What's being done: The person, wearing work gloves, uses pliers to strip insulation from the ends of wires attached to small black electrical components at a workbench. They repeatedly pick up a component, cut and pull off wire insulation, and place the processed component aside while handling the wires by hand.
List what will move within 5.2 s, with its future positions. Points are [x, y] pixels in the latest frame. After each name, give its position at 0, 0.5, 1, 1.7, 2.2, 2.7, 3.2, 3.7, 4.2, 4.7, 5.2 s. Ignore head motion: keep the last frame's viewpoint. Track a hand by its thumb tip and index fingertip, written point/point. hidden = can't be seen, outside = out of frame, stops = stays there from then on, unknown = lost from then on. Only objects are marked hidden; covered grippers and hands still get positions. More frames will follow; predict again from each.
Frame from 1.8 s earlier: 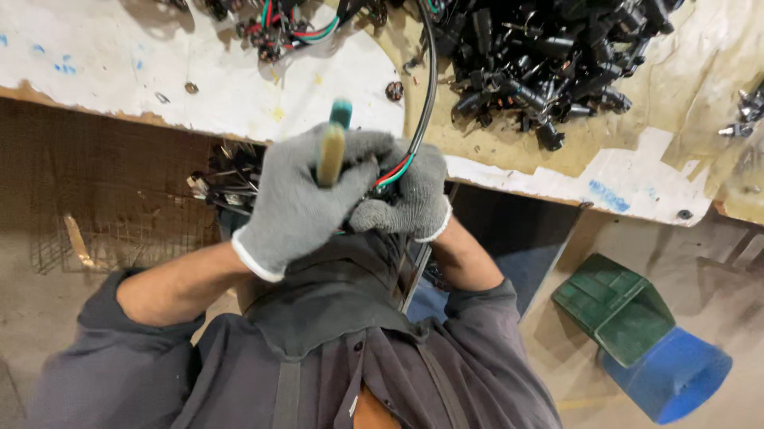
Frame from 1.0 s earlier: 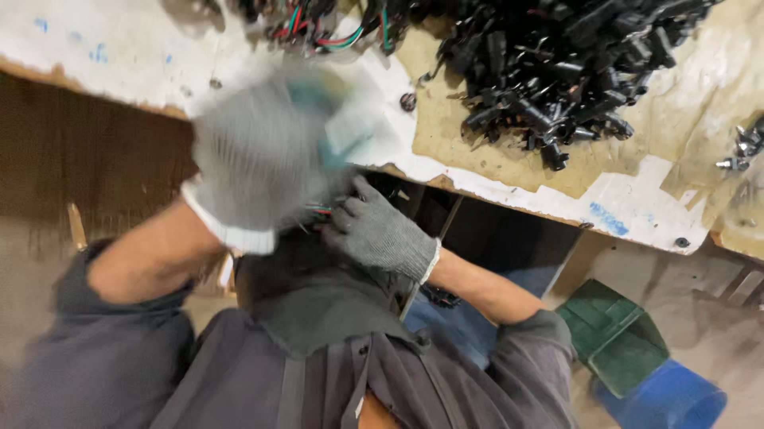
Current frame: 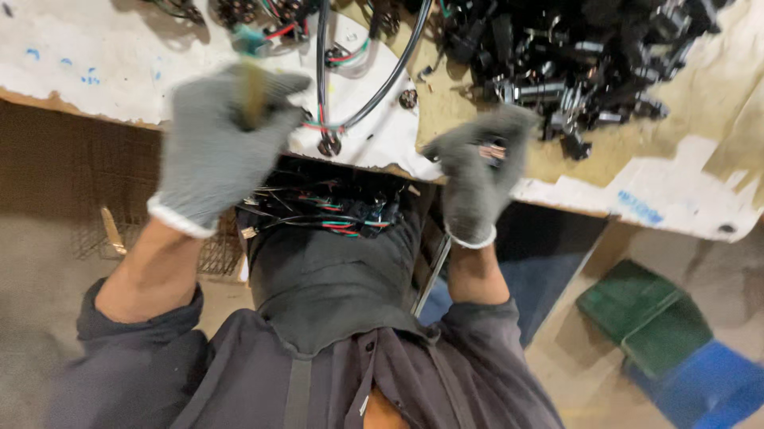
teal-handled pliers: [251, 81] [307, 166] [239, 55] [251, 91] [229, 52] [344, 90] [319, 135] [168, 210] [271, 22] [269, 55] [356, 85]
black cable with colored wires: [400, 66] [455, 36] [548, 110] hidden hidden hidden hidden hidden hidden hidden hidden
black cable with colored wires: [321, 54] [355, 57] [260, 25] [279, 28] [319, 17] [360, 6] [368, 58] [354, 79] [281, 212] hidden hidden
black ignition switch: [492, 150] [413, 143] hidden hidden [452, 192] [416, 191] [403, 191] [366, 208] hidden hidden hidden
black cable with colored wires: hidden hidden hidden hidden hidden hidden hidden hidden hidden [378, 1] outside
left hand: [301, 109]/[303, 92] [309, 115]/[331, 124] [324, 74]/[296, 97] [288, 121]/[262, 95] [284, 74]/[266, 54] [333, 108]/[335, 87] [352, 169]/[363, 147] [291, 229]/[307, 227] [289, 61]/[282, 46] [292, 62]/[283, 54] [341, 79]/[328, 69]
right hand: [458, 134]/[474, 116] [420, 80]/[420, 89] [466, 115]/[462, 115] outside [425, 185]/[444, 166] [393, 178]/[410, 175] [366, 202]/[389, 174] [340, 225]/[359, 196] [361, 251]/[348, 218] [457, 51]/[452, 29] [480, 129]/[517, 80]

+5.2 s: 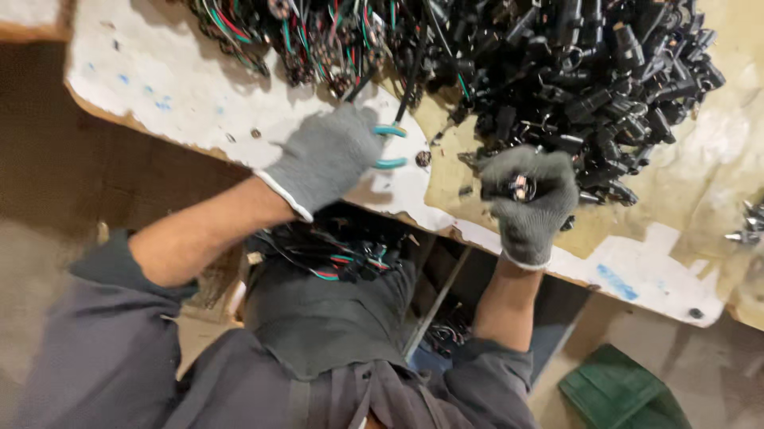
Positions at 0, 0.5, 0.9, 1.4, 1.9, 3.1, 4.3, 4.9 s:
teal-handled pliers: [382, 147] [379, 167] [361, 164] [369, 213] [362, 227] [303, 101] [349, 152] [338, 146]
black ignition switch: [521, 187] [439, 237] [419, 234] [399, 257] [400, 257] hidden hidden hidden
black cable with colored wires: [413, 74] [407, 94] [401, 93] [410, 155] [414, 165] [318, 254] hidden hidden
black ignition switch: hidden hidden hidden hidden hidden hidden [464, 225] [427, 237]
black cable with colored wires: hidden hidden hidden hidden hidden hidden [392, 120] [388, 100]
left hand: [370, 141]/[360, 132] [363, 171]/[361, 161] [365, 172]/[380, 160] [405, 230]/[424, 203] [387, 250]/[406, 224] [324, 132]/[308, 114] [358, 177]/[358, 161] [345, 153]/[349, 137]
right hand: [486, 193]/[517, 160] [423, 234]/[425, 236] [392, 225]/[410, 221] [367, 287]/[386, 223] [376, 254]/[389, 229] [381, 266]/[391, 231] [440, 217]/[450, 210] [402, 226]/[419, 229]

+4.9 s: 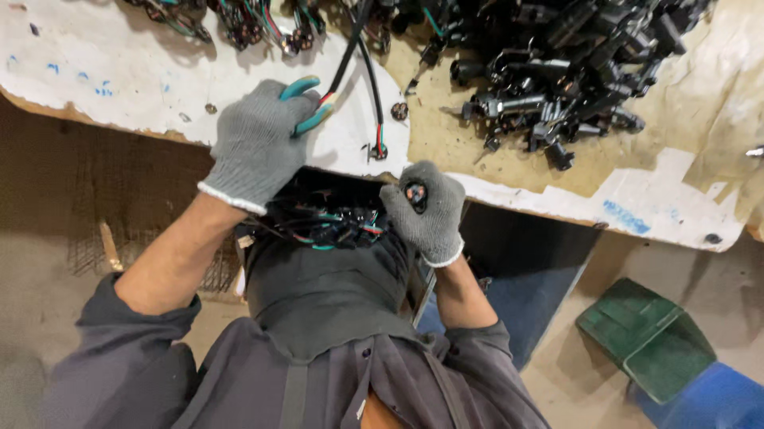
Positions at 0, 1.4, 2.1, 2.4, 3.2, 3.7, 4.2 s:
teal-handled pliers: [304, 107] [346, 178] [395, 384] [373, 129] [299, 115] [318, 151] [103, 153]
black ignition switch: [415, 194] [388, 211] hidden hidden hidden hidden hidden
black cable with colored wires: [351, 45] [422, 102] [344, 151] hidden hidden hidden hidden
black cable with colored wires: [371, 77] [371, 77] [371, 77] [369, 76] [348, 49] [371, 85] [364, 79]
black ignition switch: hidden hidden hidden hidden [441, 138] [381, 186] [361, 189]
left hand: [314, 114]/[315, 96] [379, 200]/[396, 173] [396, 375]/[397, 339] [393, 147]/[362, 131] [331, 134]/[330, 117] [348, 180]/[357, 154] [266, 193]/[266, 166]
right hand: [387, 186]/[406, 186] [360, 243]/[370, 177] [359, 249]/[362, 231] [363, 231]/[366, 213] [426, 134]/[427, 117] [351, 230]/[350, 152] [339, 207]/[357, 183]

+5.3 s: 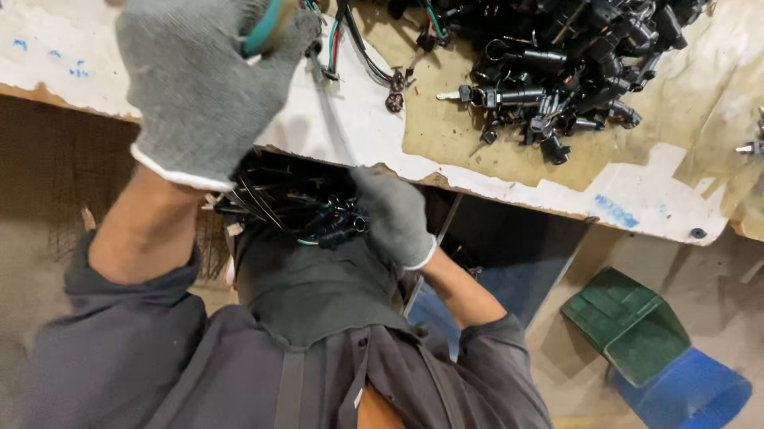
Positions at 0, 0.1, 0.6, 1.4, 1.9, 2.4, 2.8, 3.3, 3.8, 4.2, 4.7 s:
teal-handled pliers: [263, 26] [270, 18] [273, 116] [318, 57] [270, 149] [361, 155] [311, 261] [247, 95] [261, 90] [251, 85] [330, 141]
black cable with colored wires: [332, 125] [288, 179] hidden hidden hidden hidden hidden hidden hidden hidden hidden
black ignition switch: [511, 97] [511, 97] [516, 102] [474, 162] [396, 193] [391, 189] hidden hidden hidden hidden hidden
black cable with colored wires: hidden hidden [325, 47] [356, 28] [363, 99] [406, 91] [367, 107] [269, 215] [268, 210] [268, 210] hidden
black cable with colored wires: hidden hidden hidden hidden [327, 60] [327, 60] [327, 60] [333, 47] [344, 46] [344, 39] [419, 81]
black ignition switch: hidden hidden hidden hidden hidden hidden hidden hidden hidden [487, 117] [405, 193]
left hand: [294, 36]/[271, 31] [313, 46]/[280, 40] [292, 125]/[290, 108] [319, 87]/[312, 43] [316, 194]/[323, 149] [370, 183]/[379, 164] [368, 296]/[382, 284] [254, 112]/[251, 96] [266, 112]/[270, 89] [272, 114]/[273, 89] [367, 190]/[380, 148]
right hand: [365, 200]/[354, 187] [339, 221]/[326, 206] [490, 142]/[503, 107] [456, 149]/[465, 131] [375, 194]/[389, 168] [362, 224]/[382, 184] [360, 233]/[358, 202] [361, 240]/[346, 210] unknown

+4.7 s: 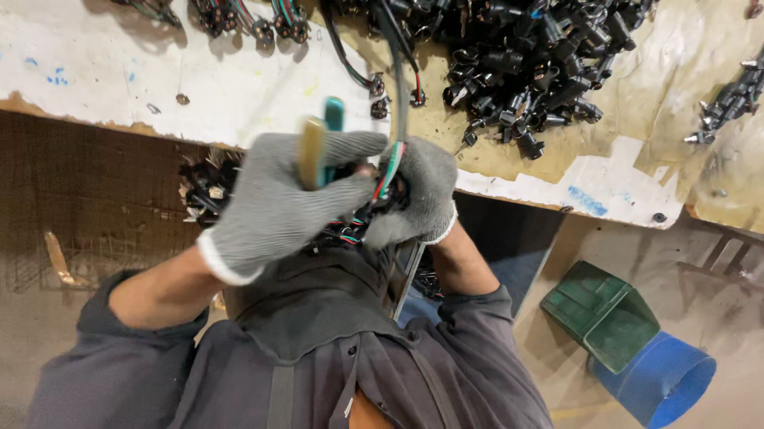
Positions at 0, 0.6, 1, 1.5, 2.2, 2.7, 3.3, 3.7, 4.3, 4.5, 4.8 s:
teal-handled pliers: [320, 143] [308, 311] [354, 381] [390, 138] [303, 111] [324, 107] [272, 147] [404, 255] [227, 48] [235, 74] [279, 78]
black cable with colored wires: [400, 83] [336, 132] [282, 155] hidden hidden hidden hidden hidden hidden hidden hidden
black ignition switch: hidden hidden hidden hidden [453, 99] [400, 172] [377, 196] hidden hidden hidden hidden
black cable with colored wires: hidden [368, 61] [368, 61] [326, 55] [314, 48] [325, 47] [357, 93] [257, 144] hidden hidden hidden
left hand: [358, 188]/[368, 148] [358, 343]/[387, 323] [364, 351]/[398, 320] [373, 143]/[367, 131] [307, 129]/[297, 115] [326, 128]/[324, 103] [340, 184]/[350, 142] [430, 268]/[455, 235] [294, 92]/[284, 79] [261, 88]/[254, 72] [286, 113]/[273, 83]
right hand: [362, 204]/[384, 163] [330, 246]/[339, 218] [335, 256]/[335, 232] [397, 200]/[399, 178] [445, 105]/[465, 76] [367, 170]/[388, 157] [341, 222]/[362, 180] [324, 249]/[320, 215] [399, 57]/[408, 20] outside [427, 73]/[456, 37]

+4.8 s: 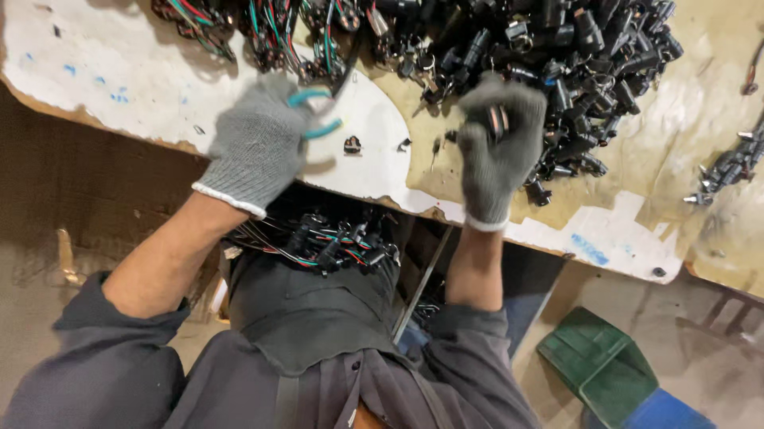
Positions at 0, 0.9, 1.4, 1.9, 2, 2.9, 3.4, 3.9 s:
teal-handled pliers: [313, 113] [342, 179] [273, 256] [320, 21] [316, 17] [299, 138] [303, 151] [345, 177]
black cable with colored wires: [350, 60] [399, 114] [342, 139] hidden hidden hidden hidden hidden
black ignition switch: [495, 120] [386, 219] hidden hidden hidden hidden hidden hidden
black ignition switch: hidden [373, 84] [373, 84] [373, 84] [376, 82] [431, 146] [456, 175] [380, 227]
black cable with colored wires: hidden hidden hidden hidden hidden [332, 85] [335, 91] [384, 122]
left hand: [315, 144]/[307, 117] [366, 214]/[376, 188] [336, 338]/[360, 316] [360, 37]/[316, 20] [344, 35]/[317, 21] [321, 161]/[316, 144] [319, 156]/[313, 140] [374, 210]/[382, 186]
right hand: [451, 126]/[479, 97] [350, 252]/[365, 189] [323, 255]/[326, 224] [332, 149]/[357, 116] [351, 93]/[379, 69] [402, 194]/[401, 193] [432, 168]/[455, 163] [348, 254]/[362, 188]

